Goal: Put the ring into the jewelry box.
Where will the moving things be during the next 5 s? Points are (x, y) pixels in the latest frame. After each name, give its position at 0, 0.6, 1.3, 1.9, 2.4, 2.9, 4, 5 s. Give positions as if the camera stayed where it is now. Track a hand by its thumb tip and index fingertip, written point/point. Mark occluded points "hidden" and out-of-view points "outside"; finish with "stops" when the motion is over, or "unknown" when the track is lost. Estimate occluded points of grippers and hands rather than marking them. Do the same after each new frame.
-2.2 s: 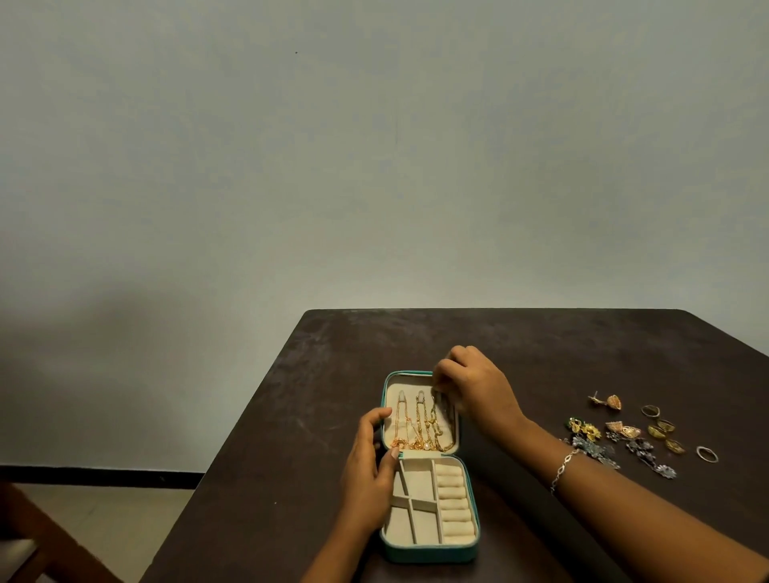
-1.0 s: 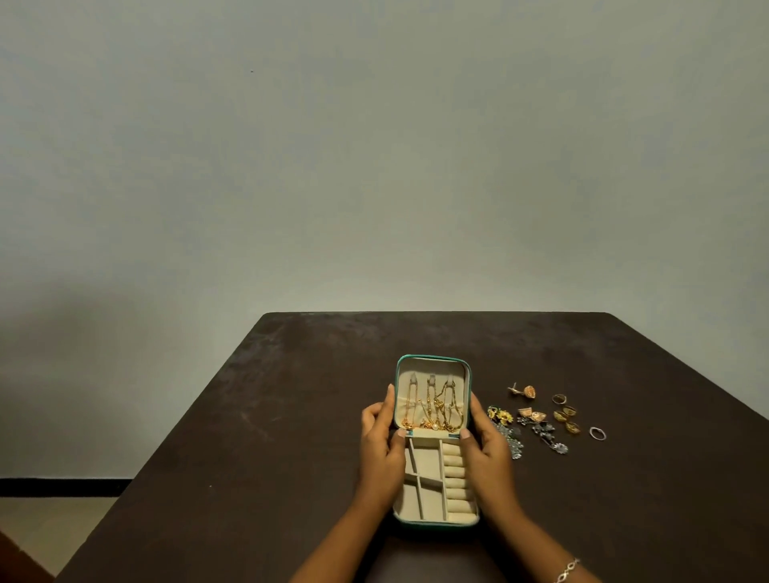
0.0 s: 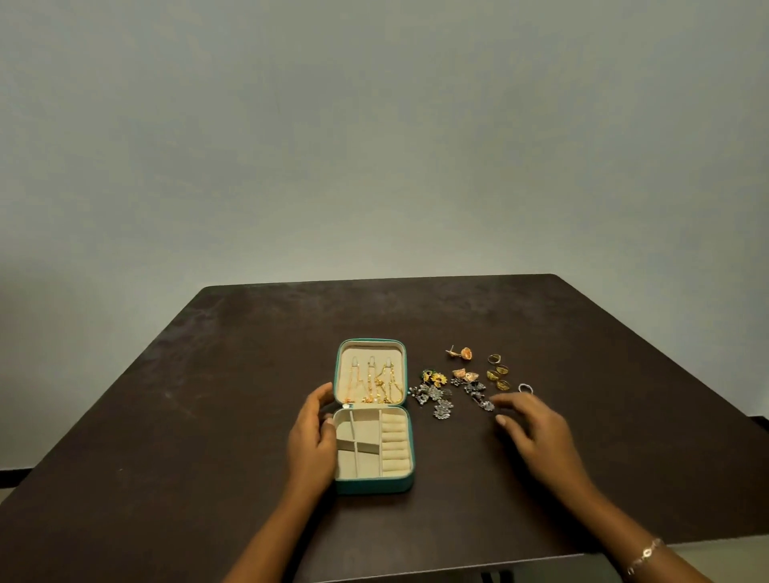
silver ring: (525, 388) (524, 387) (398, 419) (373, 432) (394, 411) (390, 420) stops
wide gold ring: (503, 385) (503, 385) (503, 385) (503, 385) (503, 385) (503, 385) hidden (399, 408)
left hand: (329, 419)/(335, 381) (328, 415)/(339, 384) (357, 415)/(358, 411) (364, 430)/(364, 424) (364, 425)/(362, 428) (364, 424)/(359, 431) (366, 423)/(362, 430) (367, 425)/(367, 410)
right hand: (500, 418)/(489, 401) (521, 388)/(520, 381) (398, 425)/(397, 418) (377, 434)/(371, 427) (400, 411)/(393, 404) (392, 420)/(388, 413) (473, 397)/(473, 398) (405, 406)/(397, 406)

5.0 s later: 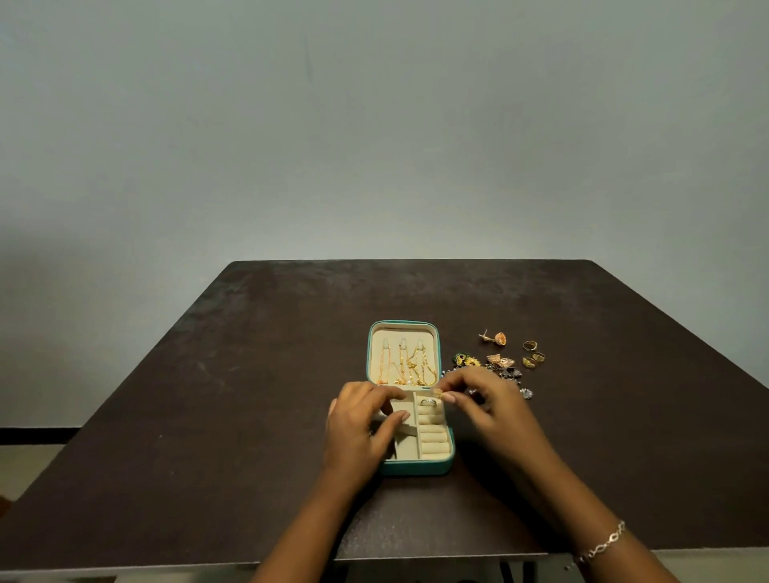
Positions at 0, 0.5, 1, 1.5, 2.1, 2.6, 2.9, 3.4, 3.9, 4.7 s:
wide gold ring: (439, 393) (410, 409) (436, 395) (430, 410) stops
wide gold ring: (529, 362) (529, 362) (529, 362) (529, 362) (529, 362) (529, 362) (529, 362) (529, 363) (464, 390) (408, 409)
left hand: (406, 409)/(406, 394) (404, 411)/(396, 408) (400, 405)/(400, 408) (399, 406)/(400, 409) (399, 405)/(398, 409) (399, 406)/(398, 411) (399, 403)/(398, 409) (399, 405)/(398, 410) (401, 407)/(402, 406) (403, 414)/(396, 413)
right hand: (445, 391)/(437, 391) (415, 412)/(410, 404) (441, 396)/(435, 389) (433, 405)/(427, 398) (450, 404)/(430, 395) (476, 411)/(440, 396) (542, 377)/(537, 370) (530, 360)/(529, 360) (465, 388)/(463, 395) (410, 419)/(411, 409)

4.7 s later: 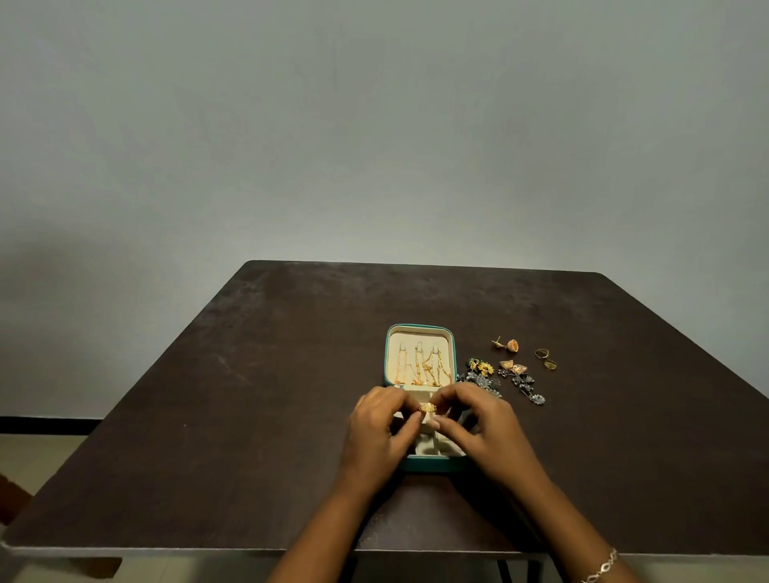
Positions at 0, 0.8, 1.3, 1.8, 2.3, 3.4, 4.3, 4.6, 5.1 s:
wide gold ring: (428, 408) (446, 416) stops
wide gold ring: (550, 364) (550, 364) (550, 364) (550, 364) (550, 364) (545, 374) (435, 420) (450, 418) (450, 427)
left hand: (422, 413)/(415, 411) (425, 414)/(423, 408) (423, 414)/(423, 410) (423, 414)/(421, 411) (425, 414)/(423, 417) (429, 415)/(424, 419) (429, 417)/(424, 416) (424, 408)/(427, 400) (425, 409)/(427, 403)
right hand: (428, 418)/(430, 408) (449, 422)/(446, 414) (453, 419)/(448, 407) (446, 422)/(445, 410) (486, 417)/(481, 408) (544, 376)/(543, 379) (438, 423)/(432, 415) (454, 414)/(448, 408) (461, 459)/(457, 439)

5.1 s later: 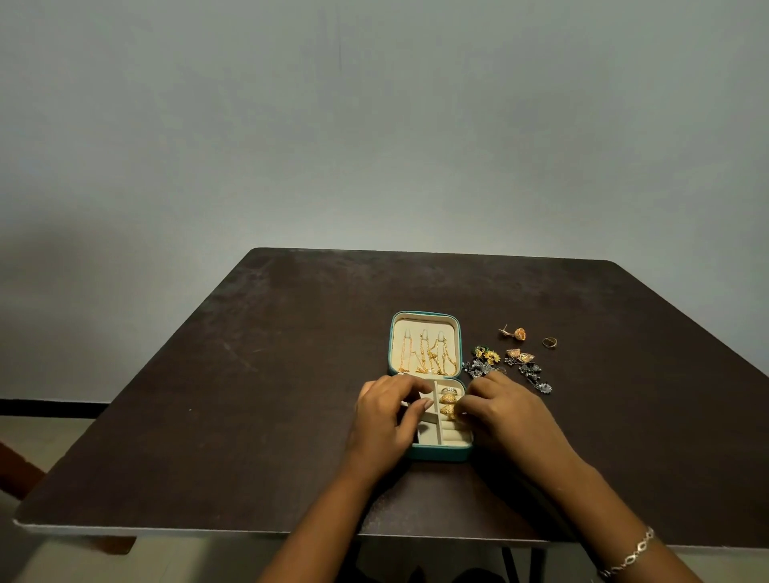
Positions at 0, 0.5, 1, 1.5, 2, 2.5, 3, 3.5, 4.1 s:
gold band ring: (549, 343) (549, 343) (549, 343) (557, 346) (564, 379) (530, 443) (491, 440) (490, 417) (458, 424)
left hand: (429, 396)/(431, 389) (425, 396)/(426, 405) (424, 394)/(422, 407) (425, 394)/(422, 407) (438, 409)/(432, 412) (508, 462)/(495, 436) (479, 431)/(472, 437) (431, 399)/(437, 399) (434, 418)/(444, 411)
right hand: (465, 446)/(461, 426) (533, 396)/(530, 388) (561, 338)/(562, 330) (562, 346)/(558, 348) (563, 381)/(563, 383) (518, 440)/(533, 447) (486, 445)/(489, 441) (490, 423)/(487, 415) (464, 427)/(456, 418)

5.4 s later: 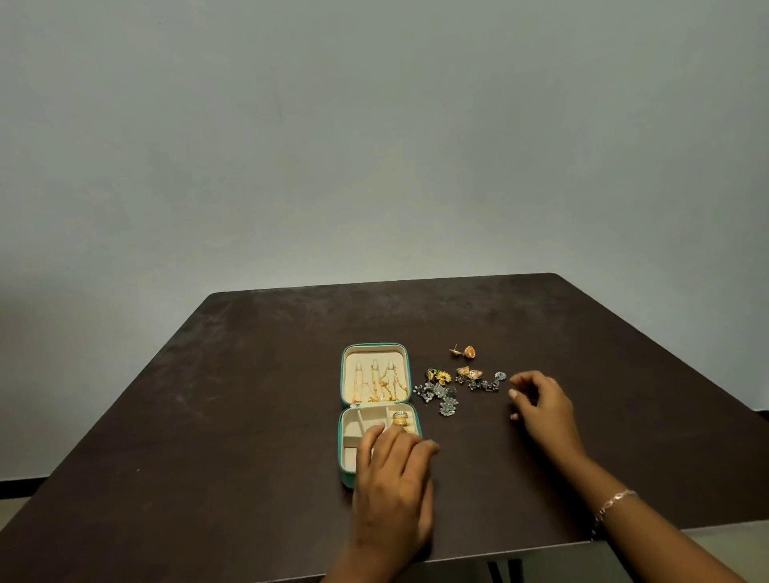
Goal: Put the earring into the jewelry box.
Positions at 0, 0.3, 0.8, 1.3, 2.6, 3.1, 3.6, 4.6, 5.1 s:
dark silver dangling earring: (494, 382) (494, 382) (493, 386) (512, 436) (493, 430) (478, 437) (478, 435) (482, 436) (482, 405)
dark silver dangling earring: (473, 383) (473, 383) (473, 383) (473, 383) (473, 383) (473, 383) (473, 383) (496, 407) (533, 396)
left hand: (427, 471)/(437, 448) (491, 465)/(504, 442) (489, 426)/(495, 413) (516, 443)/(513, 420) (491, 427)/(508, 423) (474, 422)/(489, 418) (477, 424)/(491, 420) (479, 425)/(494, 417) (472, 383)/(491, 378)
right hand: (513, 391)/(510, 386) (510, 367)/(505, 361) (504, 381)/(505, 385) (509, 427)/(506, 430) (523, 395)/(497, 403) (486, 404)/(480, 393) (499, 386)/(476, 370) (507, 409)/(507, 407) (543, 372)/(538, 370)

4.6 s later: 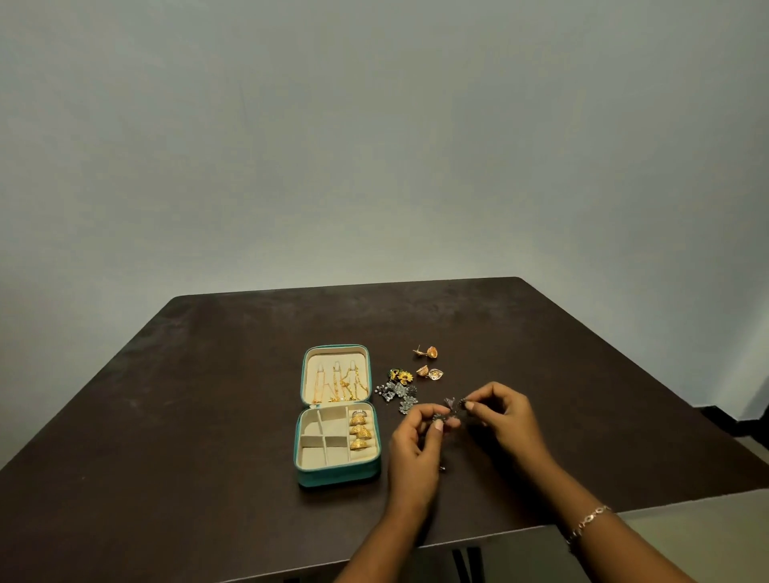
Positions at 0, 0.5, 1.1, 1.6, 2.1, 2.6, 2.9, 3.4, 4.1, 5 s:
dark silver dangling earring: (440, 433) (439, 402) (425, 387) (417, 396) (407, 384) (324, 417) (301, 416) (283, 412) (288, 421) (306, 448)
dark silver dangling earring: (455, 405) (489, 393) (491, 396) (480, 399) (471, 411) (408, 417) (358, 422) (312, 444) (315, 454) (310, 465)
left hand: (438, 422)/(451, 414) (429, 381)/(447, 376) (418, 357)/(434, 353) (419, 365)/(433, 361) (403, 358)/(412, 356) (329, 383)/(338, 380) (302, 381)/(309, 379) (288, 383)/(294, 381) (293, 387)/(299, 385) (308, 420)/(311, 419)
right hand: (467, 406)/(466, 404) (497, 368)/(491, 367) (491, 358)/(487, 358) (481, 361)/(474, 364) (468, 371)/(470, 377) (418, 371)/(408, 374) (368, 379)/(359, 382) (324, 399)/(316, 404) (316, 427)/(309, 432) (424, 396)/(414, 396)

